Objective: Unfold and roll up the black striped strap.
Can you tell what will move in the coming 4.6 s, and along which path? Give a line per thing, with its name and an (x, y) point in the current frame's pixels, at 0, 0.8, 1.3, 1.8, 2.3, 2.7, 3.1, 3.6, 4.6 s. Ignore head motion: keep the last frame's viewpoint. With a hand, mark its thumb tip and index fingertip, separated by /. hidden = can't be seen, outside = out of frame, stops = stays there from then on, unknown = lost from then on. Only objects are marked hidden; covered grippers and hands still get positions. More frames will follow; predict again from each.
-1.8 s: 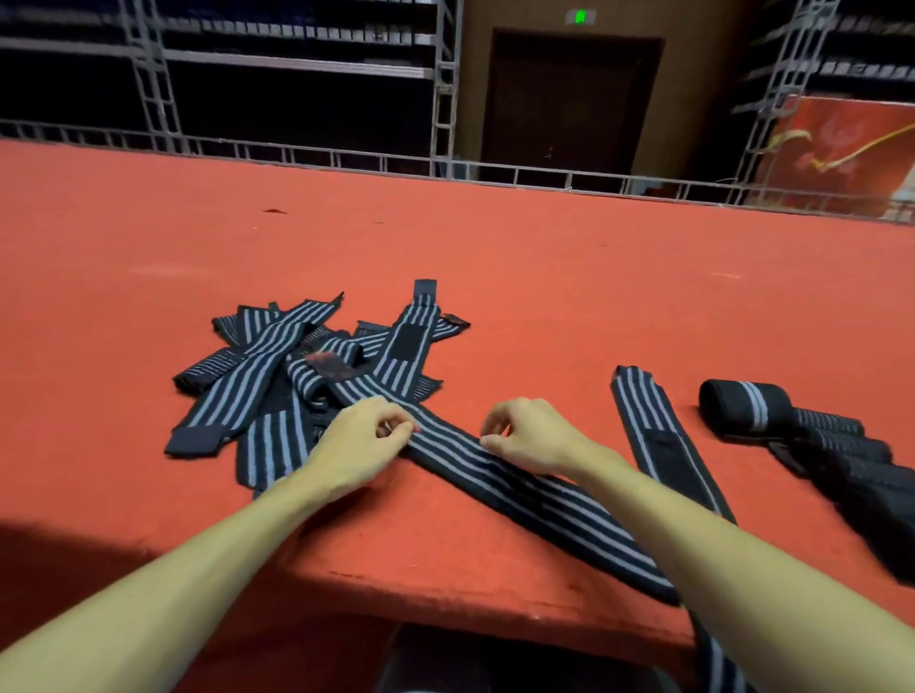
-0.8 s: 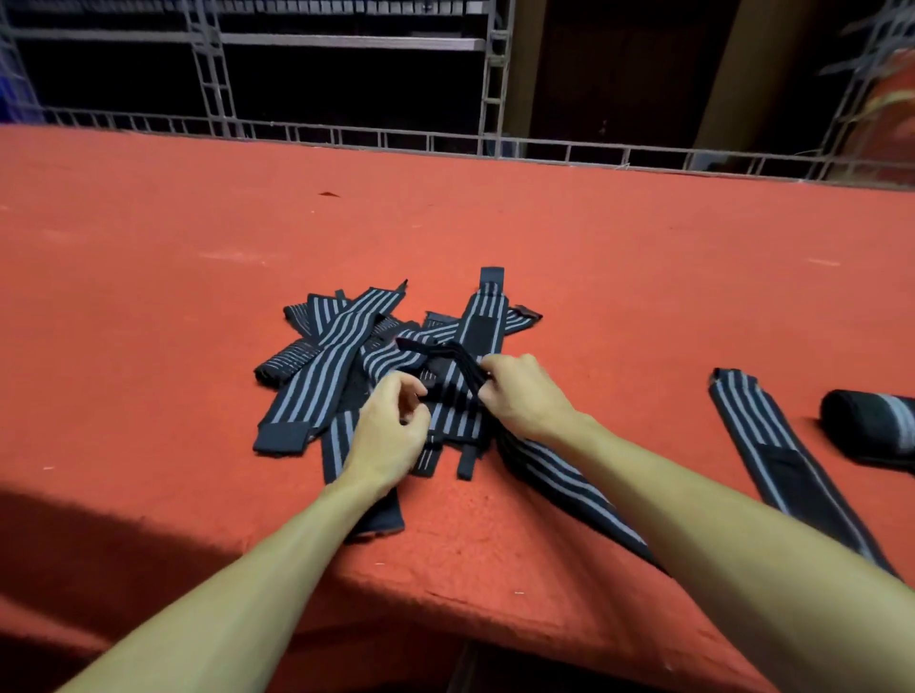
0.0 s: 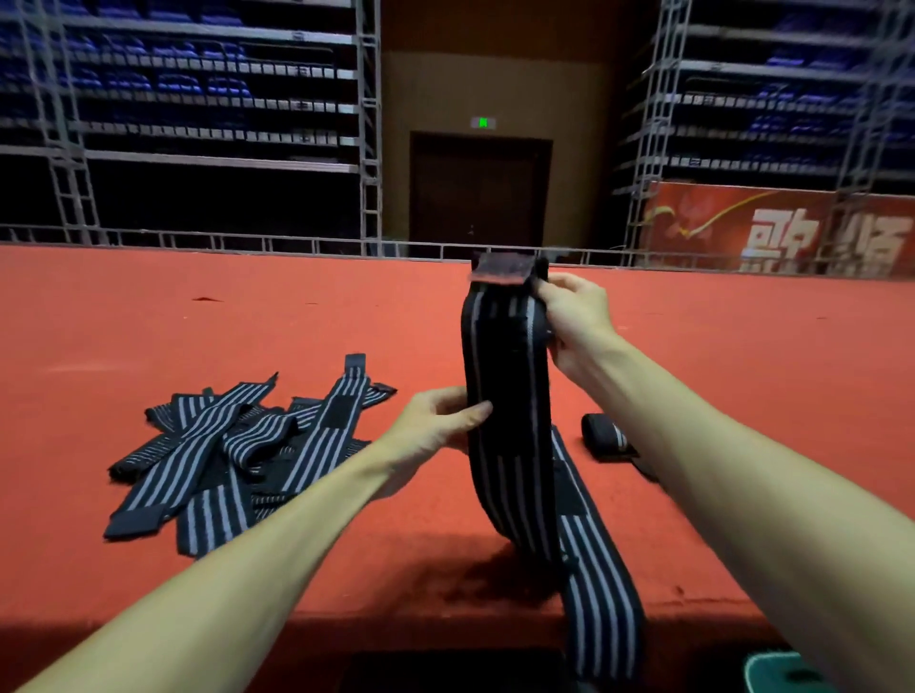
black strap with grey stripes: (510, 429) (521, 518) (499, 543) (486, 533) stops
black strap with grey stripes: (590, 557) (590, 557) (590, 557) (590, 557) (564, 550) (561, 526) (559, 522) (556, 510) (531, 525)
left hand: (494, 405)/(504, 401) (504, 461)/(504, 456) (484, 464)/(473, 443) (513, 455)/(523, 456) (509, 447)/(518, 450) (499, 425)/(503, 419) (515, 423)/(516, 420) (515, 412)/(515, 419) (485, 442)/(475, 433)
right hand: (521, 282)/(523, 285) (523, 382)/(525, 390) (505, 424)/(504, 427) (552, 436)/(550, 422) (535, 418)/(543, 418) (537, 405)/(525, 427) (532, 414)/(531, 413) (535, 402)/(534, 406) (508, 428)/(514, 428)

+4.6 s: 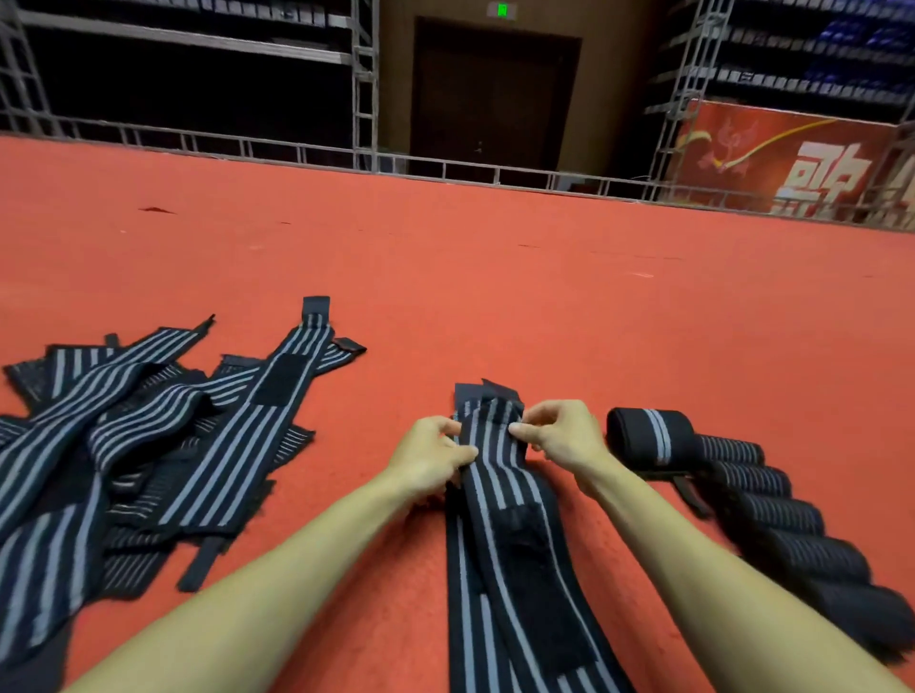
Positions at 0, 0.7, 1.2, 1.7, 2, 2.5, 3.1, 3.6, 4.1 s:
black strap with grey stripes: (469, 600) (469, 600) (454, 564) (465, 578) outside outside (415, 583) (405, 597) (405, 582)
black strap with grey stripes: (529, 564) (503, 538) (506, 539) (509, 544) (554, 649) (495, 637) (459, 573) (454, 595) (453, 579)
left hand: (473, 450)/(461, 431) (452, 421)/(448, 406) (451, 411)/(452, 409) (476, 367)/(487, 363) (525, 336)/(571, 348) (499, 309)/(526, 324) (444, 440)/(454, 419) (434, 450)/(447, 443) (444, 467)/(449, 423)
right hand: (507, 429)/(516, 431) (482, 417)/(491, 412) (477, 419)/(488, 414) (506, 381)/(527, 371) (595, 303)/(608, 313) (548, 289)/(544, 298) (470, 442)/(467, 425) (473, 457)/(463, 439) (480, 421)/(469, 420)

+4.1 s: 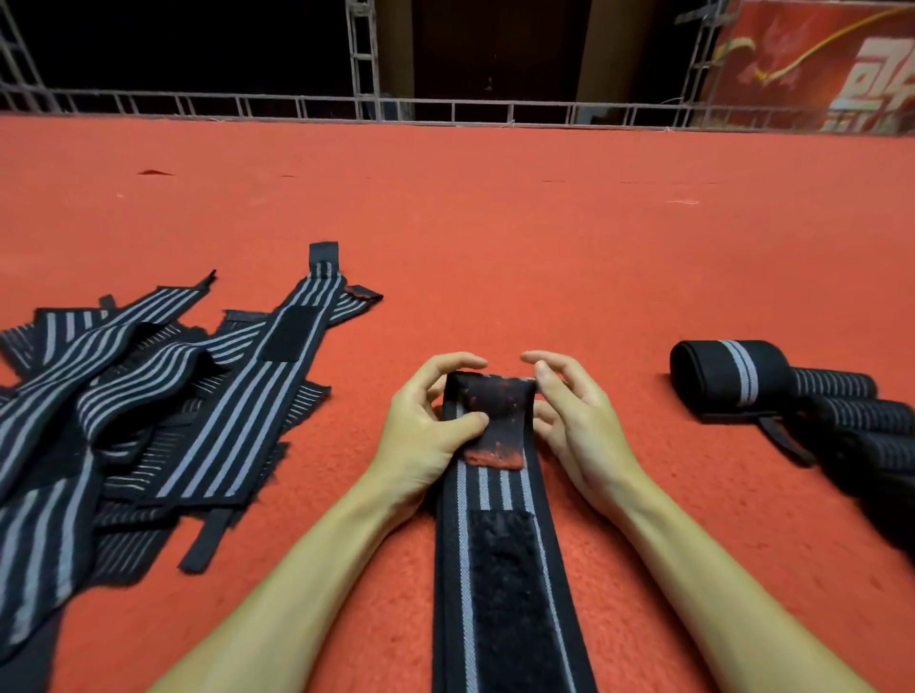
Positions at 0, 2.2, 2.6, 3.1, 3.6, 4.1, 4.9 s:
black strap with grey stripes: (450, 557) (496, 392) (487, 395) (497, 398) (494, 402) (500, 401) (493, 411)
black strap with grey stripes: (505, 550) (512, 526) (511, 524) (509, 517) (507, 520) (522, 521) (500, 513)
right hand: (528, 365)/(513, 365) (506, 405)/(508, 364) (521, 359)/(498, 361) (525, 388)/(508, 371) (526, 376)/(503, 349) (523, 357)/(509, 384) (524, 399)/(506, 344)

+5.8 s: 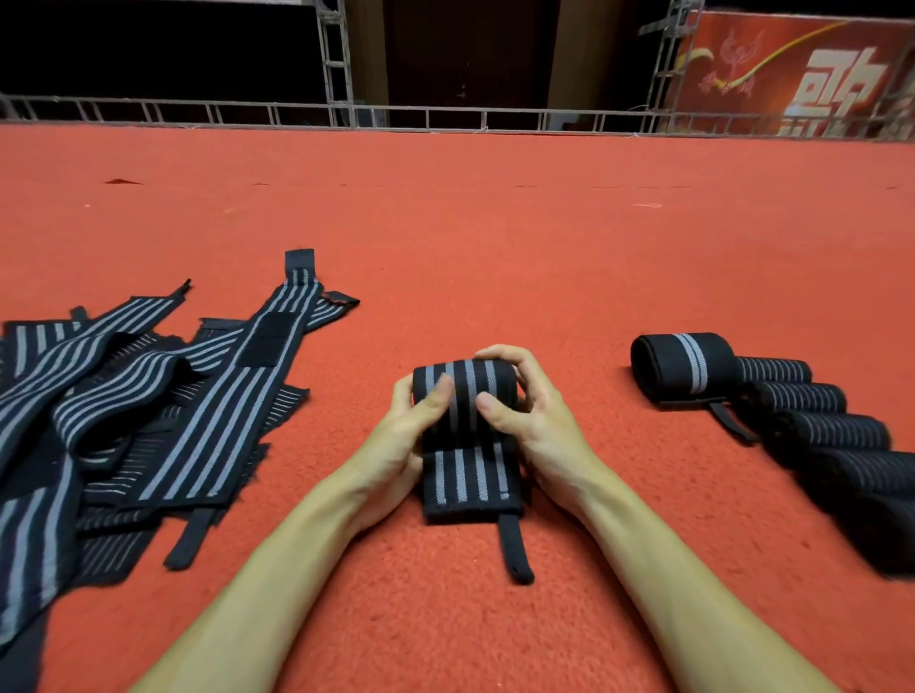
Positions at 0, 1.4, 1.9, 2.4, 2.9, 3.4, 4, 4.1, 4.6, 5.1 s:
black strap with grey stripes: (466, 403) (709, 414) (695, 414) (713, 412) stops
black strap with grey stripes: (470, 457) (717, 427) (704, 425) (717, 420) stops
black strap with grey stripes: (249, 374) (249, 374) (249, 374) (249, 374) (239, 376) (246, 360) (354, 446) (400, 458) (492, 519) (467, 498)
left hand: (459, 381)/(455, 376) (720, 441)/(684, 386) (696, 427)/(644, 387) (313, 483)/(332, 454) (183, 502)/(197, 467) (213, 441)/(224, 437) (464, 602)/(467, 613) (495, 599)/(490, 618) (349, 467)/(374, 467) (330, 438)/(340, 433)
right hand: (471, 401)/(475, 362) (754, 409)/(758, 364) (739, 411)/(737, 363) (465, 453)/(445, 425) (242, 485)/(247, 479) (284, 436)/(281, 441) (466, 504)/(442, 507) (518, 530)/(490, 513) (495, 474)/(490, 476) (379, 396)/(400, 408)

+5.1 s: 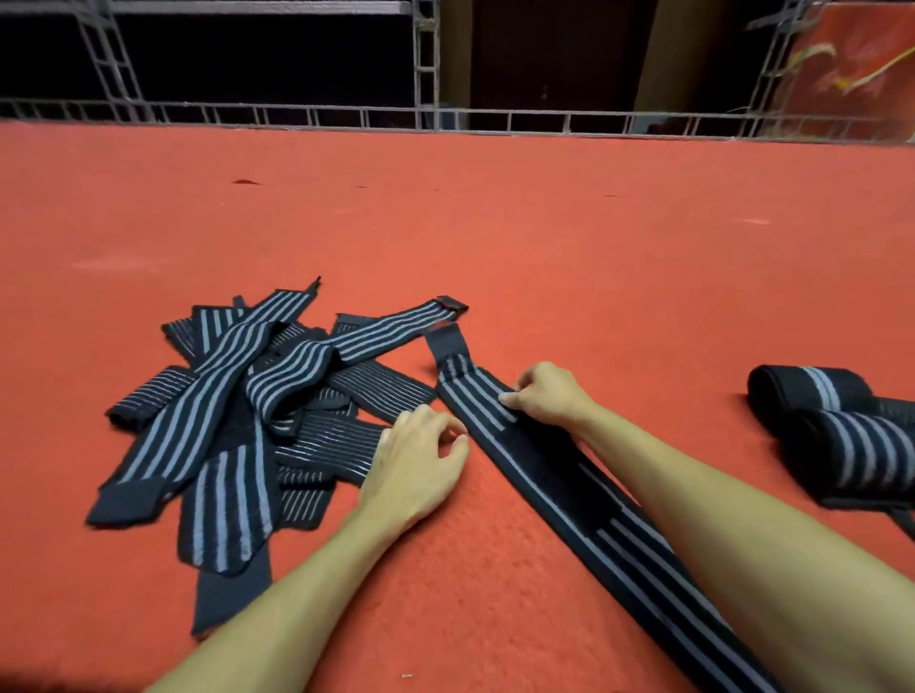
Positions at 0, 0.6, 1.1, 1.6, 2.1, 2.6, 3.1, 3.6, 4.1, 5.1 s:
black strap with grey stripes: (579, 500) (660, 493) (657, 499) (667, 497) (695, 540) stops
black strap with grey stripes: (296, 372) (296, 372) (296, 372) (296, 372) (296, 372) (310, 361) (428, 411) (538, 515) (564, 518) (547, 501)
left hand: (465, 431)/(471, 427) (630, 428)/(613, 401) (625, 430)/(623, 399) (610, 452)/(623, 430) (315, 435)/(339, 427) (260, 401)/(265, 396) (454, 484)/(473, 484) (560, 515)/(568, 541) (426, 438)/(441, 436) (400, 372)/(417, 377)
right hand: (498, 397)/(517, 410) (641, 347)/(647, 348) (646, 366)/(649, 354) (669, 393)/(664, 360) (469, 424)/(454, 406) (404, 447)/(393, 433) (465, 405)/(467, 402) (553, 468)/(539, 435) (564, 476)/(566, 483) (520, 385)/(464, 345)

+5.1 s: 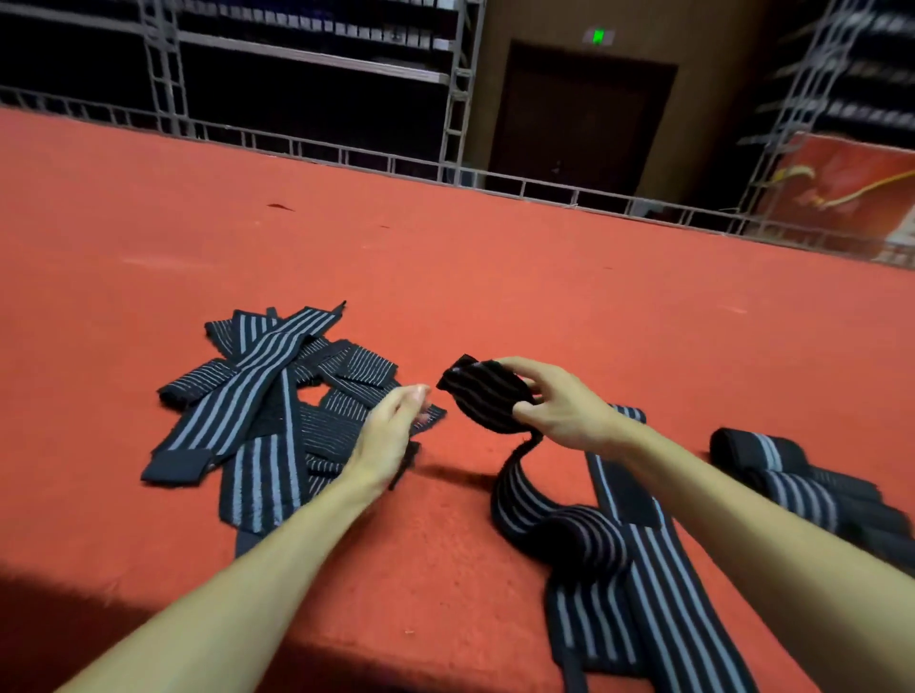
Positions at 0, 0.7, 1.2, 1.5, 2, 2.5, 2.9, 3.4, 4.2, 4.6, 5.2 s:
black strap with grey stripes: (665, 550) (665, 550) (665, 550) (665, 550) (665, 550) (665, 550) (665, 550) (665, 550) (637, 522) (711, 521) (653, 563)
black strap with grey stripes: (536, 507) (597, 539) (615, 550) (601, 498) (715, 497) (607, 546) (526, 530) (498, 547) stops
left hand: (427, 386)/(439, 393) (613, 467)/(617, 451) (603, 346)/(641, 304) (653, 279)/(606, 250) (717, 393)/(705, 360) (626, 433)/(623, 412) (531, 455)/(522, 434) (532, 449)/(545, 434) (598, 448)/(581, 425) (672, 445)/(673, 442) (644, 487)/(665, 480)
right hand: (524, 410)/(481, 372) (639, 429)/(630, 438) (624, 429)/(661, 459) (680, 328)/(651, 327) (845, 153)/(791, 166) (676, 287)/(666, 268) (564, 372)/(564, 363) (560, 376)/(566, 379) (644, 385)/(647, 374) (734, 327)/(732, 318) (666, 372)/(670, 369)

